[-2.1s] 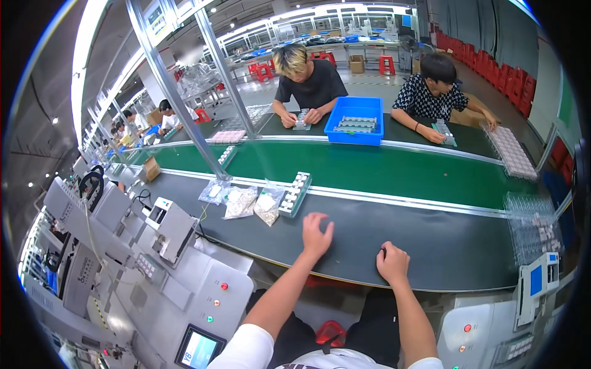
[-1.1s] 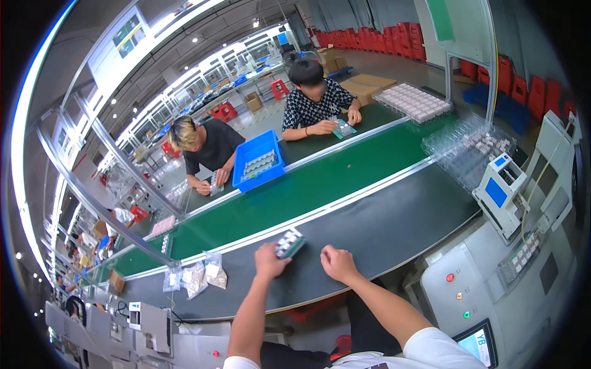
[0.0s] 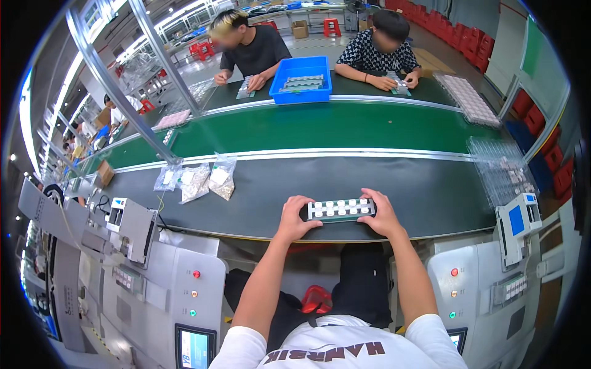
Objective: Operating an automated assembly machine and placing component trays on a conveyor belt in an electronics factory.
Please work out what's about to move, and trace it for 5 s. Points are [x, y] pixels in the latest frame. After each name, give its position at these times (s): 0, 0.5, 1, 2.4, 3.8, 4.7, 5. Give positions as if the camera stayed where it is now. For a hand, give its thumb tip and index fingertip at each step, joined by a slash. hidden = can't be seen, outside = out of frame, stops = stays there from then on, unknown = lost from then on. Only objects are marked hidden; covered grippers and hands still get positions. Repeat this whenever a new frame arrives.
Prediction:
green fixture tray with white components: [340, 209] [338, 210] [336, 212] outside outside stops
left hand: [320, 223]/[313, 203] [317, 219]/[307, 192] [288, 195]/[288, 195] [284, 197]/[283, 193] [284, 198]/[283, 194] [285, 200]/[285, 197] [293, 213]/[293, 211]
right hand: [359, 220]/[364, 190] [359, 221]/[357, 190] [342, 223]/[343, 205] outside outside [361, 288]/[361, 285] [312, 276]/[313, 274]

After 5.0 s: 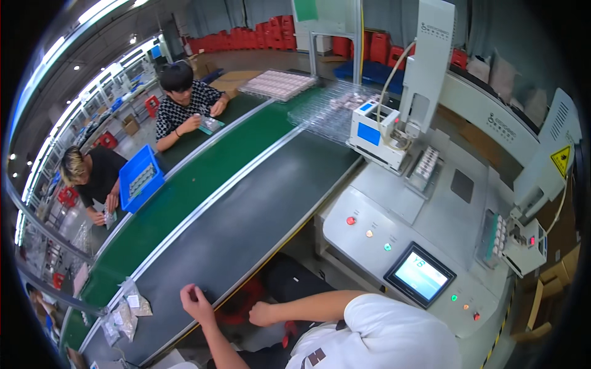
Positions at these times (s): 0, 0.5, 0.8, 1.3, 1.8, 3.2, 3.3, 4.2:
left hand: [197, 291]/[195, 290] [281, 320]/[280, 320] [285, 322]/[286, 321] [294, 323]/[292, 319] stops
right hand: [263, 321]/[262, 320] [281, 323]/[276, 320] [279, 325]/[277, 321] [287, 323]/[282, 317] [284, 322]/[279, 317] stops

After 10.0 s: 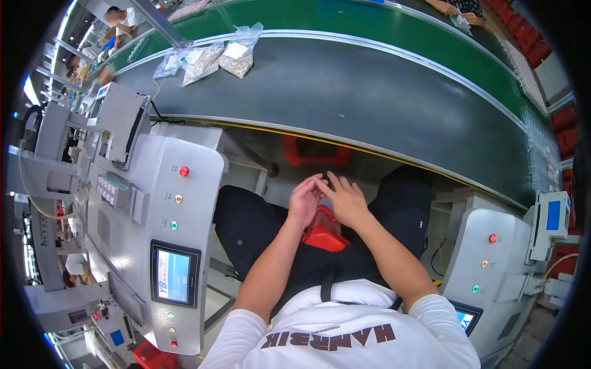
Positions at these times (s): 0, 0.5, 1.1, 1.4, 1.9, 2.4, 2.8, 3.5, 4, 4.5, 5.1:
green fixture tray with white components: [113, 193] [113, 193] [113, 193] [113, 193] [113, 193] [113, 193] [113, 193] [113, 193] [115, 200] [131, 198] [381, 20]
left hand: [313, 183]/[319, 176] [311, 179]/[320, 177] [328, 186]/[329, 183] [328, 190]/[323, 186] [329, 186]/[321, 182] [330, 181]/[323, 177] [325, 170]/[319, 167] [326, 161]/[321, 160] [315, 164]/[311, 160] [314, 172]/[306, 162] [335, 185]/[332, 179]
right hand: [336, 200]/[317, 178] [340, 201]/[317, 181] [338, 202]/[332, 189] [338, 210]/[330, 195] [315, 246]/[309, 241] [316, 240]/[319, 237] [317, 209]/[321, 208] [124, 206]/[121, 172] [129, 205]/[133, 184] [148, 197]/[158, 194] [381, 27]/[394, 36]

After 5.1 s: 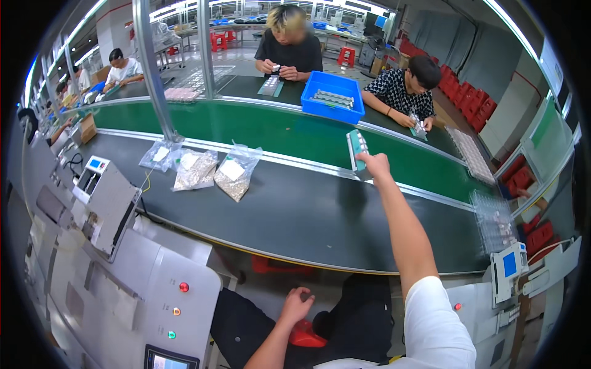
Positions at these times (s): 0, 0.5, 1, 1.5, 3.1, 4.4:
left hand: [312, 297]/[307, 292] [307, 304]/[301, 297] [311, 301]/[306, 294] outside unknown
right hand: [356, 157]/[364, 163] [356, 153]/[366, 153] [354, 206]/[360, 197] [350, 225]/[353, 216] [343, 222]/[344, 213] [355, 228]/[356, 219]

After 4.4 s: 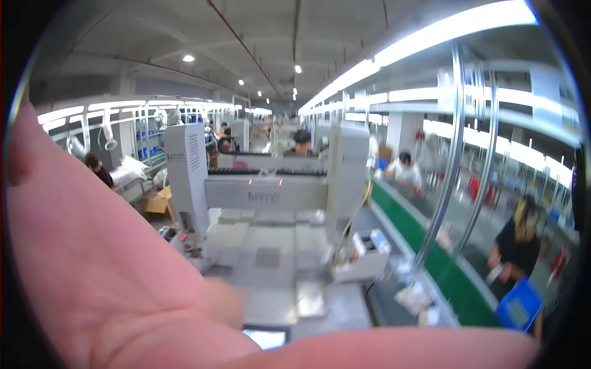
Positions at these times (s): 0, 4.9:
left hand: [264, 255]/[48, 99] outside/[352, 361]

